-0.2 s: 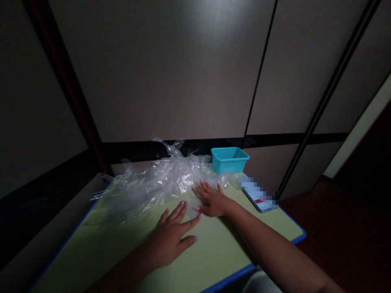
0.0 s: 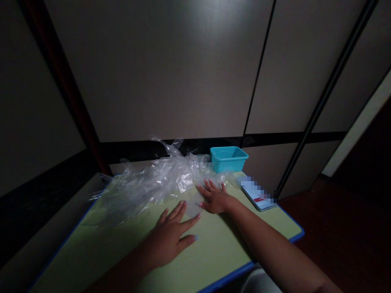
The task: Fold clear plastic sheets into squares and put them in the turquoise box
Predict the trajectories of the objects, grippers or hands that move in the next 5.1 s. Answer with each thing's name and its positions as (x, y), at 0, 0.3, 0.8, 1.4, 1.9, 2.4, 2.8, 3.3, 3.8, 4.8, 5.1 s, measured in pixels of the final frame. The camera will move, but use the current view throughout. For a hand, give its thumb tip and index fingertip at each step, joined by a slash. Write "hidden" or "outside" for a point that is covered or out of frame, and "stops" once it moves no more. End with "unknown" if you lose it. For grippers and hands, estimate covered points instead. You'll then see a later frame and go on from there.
right hand: (198, 205)/(198, 185) (206, 194)/(206, 181) (195, 205)/(189, 197) (199, 201)/(195, 190) (200, 197)/(197, 186) (199, 212)/(191, 193) (208, 196)/(203, 184) (211, 193)/(206, 182) (211, 193)/(207, 182) (199, 215)/(198, 186) (198, 214)/(198, 186)

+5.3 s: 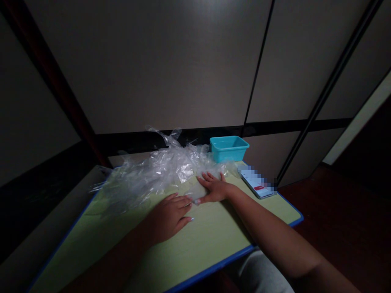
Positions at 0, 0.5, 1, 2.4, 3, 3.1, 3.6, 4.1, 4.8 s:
clear plastic sheet: (197, 193) (196, 193) (196, 192) (195, 196) (194, 203) (194, 204) (194, 205) (193, 206) (196, 204)
left hand: (190, 218)/(195, 209) (191, 221)/(198, 211) (191, 225)/(199, 208) (183, 194)/(182, 188) (189, 211)/(192, 200) (190, 217)/(194, 200) (189, 215)/(193, 197) stops

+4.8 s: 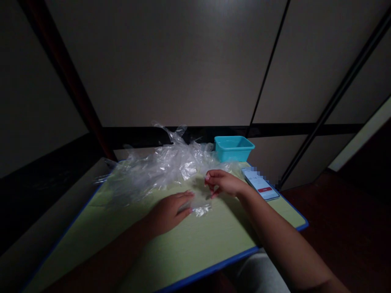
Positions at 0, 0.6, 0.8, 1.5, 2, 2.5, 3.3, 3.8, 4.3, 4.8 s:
right hand: (205, 180)/(206, 185) (200, 182)/(201, 187) (202, 182)/(202, 186) (201, 179)/(199, 185) (202, 178)/(197, 183) (205, 176)/(201, 178) (196, 201)/(194, 194) (201, 201)/(193, 198) (205, 206)/(200, 209) (197, 196)/(197, 199)

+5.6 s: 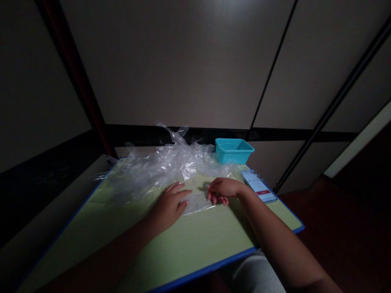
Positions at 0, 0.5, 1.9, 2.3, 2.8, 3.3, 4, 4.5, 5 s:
left hand: (186, 201)/(192, 192) (191, 211)/(192, 193) (185, 206)/(181, 196) (185, 208)/(181, 196) (183, 205)/(179, 199) (183, 207)/(179, 199) (184, 208)/(179, 203) (180, 193)/(178, 198) (177, 191)/(177, 196)
right hand: (205, 187)/(208, 201) (204, 208)/(206, 214) (211, 191)/(199, 195) (212, 189)/(200, 193) (210, 190)/(200, 196) (210, 191)/(200, 197) (210, 192)/(200, 196) (210, 193)/(199, 197) (206, 197)/(196, 201)

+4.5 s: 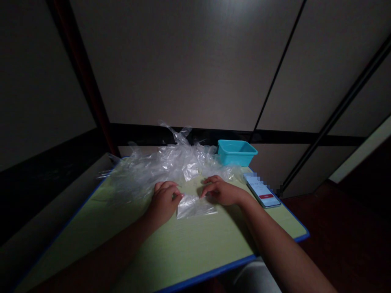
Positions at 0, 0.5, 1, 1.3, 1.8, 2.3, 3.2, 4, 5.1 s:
clear plastic sheet: (195, 207) (193, 207) (192, 209) (192, 209) (190, 211) (189, 212) (184, 209) (182, 206) (187, 206)
left hand: (181, 194)/(179, 199) (179, 191)/(179, 197) (179, 194)/(179, 197) (180, 193)/(180, 197) (180, 194)/(180, 196) (180, 193)/(180, 196) (185, 193)/(177, 203) (183, 190)/(177, 198) (189, 199)/(191, 184)
right hand: (212, 195)/(201, 198) (207, 198)/(197, 202) (205, 198)/(193, 203) (205, 198)/(194, 204) (199, 209)/(193, 213) (195, 217)/(200, 222) (194, 223)/(186, 222) (192, 222)/(184, 217) (196, 220)/(186, 218)

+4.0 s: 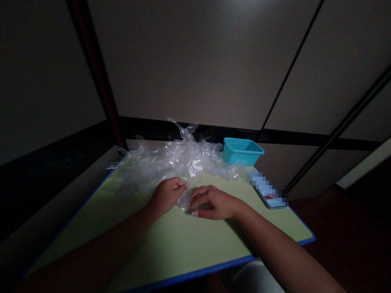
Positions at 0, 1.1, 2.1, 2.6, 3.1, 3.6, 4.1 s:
clear plastic sheet: (186, 200) (191, 201) (194, 196) stops
left hand: (188, 185)/(182, 193) (193, 195)/(196, 180) (193, 188)/(196, 181) (194, 190)/(197, 181) (191, 192)/(196, 180) stops
right hand: (196, 217)/(188, 212) (200, 215)/(191, 212) (207, 196)/(193, 193) (202, 203)/(196, 192) (207, 200)/(198, 191) (207, 197)/(197, 196) (203, 221)/(189, 206)

